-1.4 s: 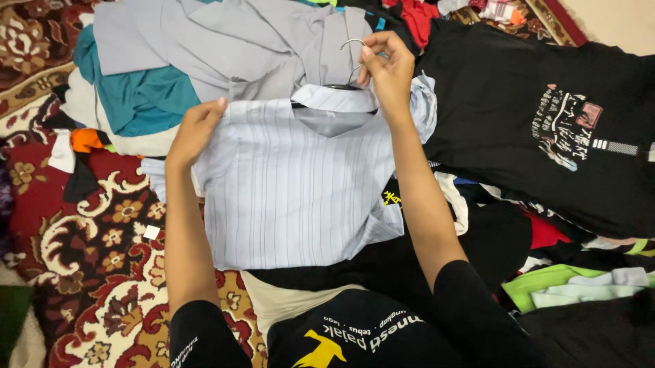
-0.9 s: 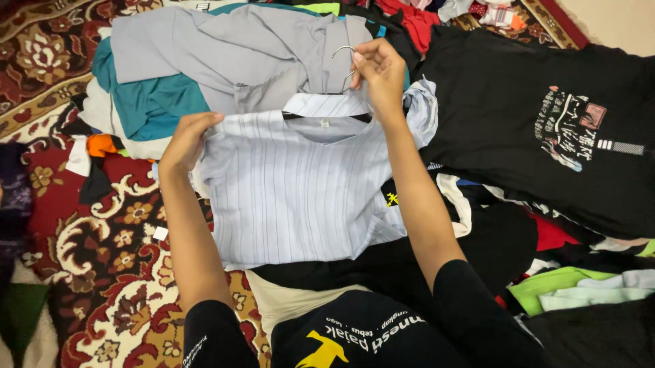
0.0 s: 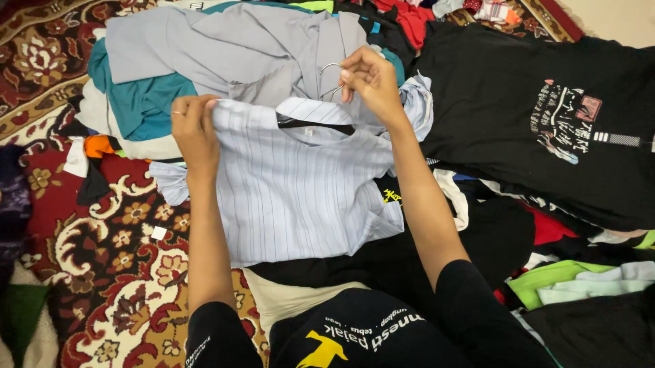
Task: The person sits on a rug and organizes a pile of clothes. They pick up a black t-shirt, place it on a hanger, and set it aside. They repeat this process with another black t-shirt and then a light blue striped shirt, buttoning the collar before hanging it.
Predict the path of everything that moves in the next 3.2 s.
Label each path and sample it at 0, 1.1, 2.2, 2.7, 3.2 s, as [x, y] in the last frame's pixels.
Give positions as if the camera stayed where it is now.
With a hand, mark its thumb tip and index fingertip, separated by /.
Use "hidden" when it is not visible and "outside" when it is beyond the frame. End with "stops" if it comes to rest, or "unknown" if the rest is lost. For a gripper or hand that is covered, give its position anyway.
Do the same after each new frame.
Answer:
light blue striped shirt: [297, 184] [307, 169] [344, 177] [462, 142] [507, 143]
black hanger with metal hook: [319, 119] [327, 82] [418, 113] [614, 103] outside
left hand: [209, 99]/[216, 100] [262, 90]/[260, 76] [342, 99]/[336, 88] [396, 133]/[384, 79] [414, 159]/[407, 132]
right hand: [340, 72]/[346, 72] [345, 51]/[351, 23] [443, 152]/[444, 148] [588, 168]/[583, 166] [624, 178]/[620, 176]

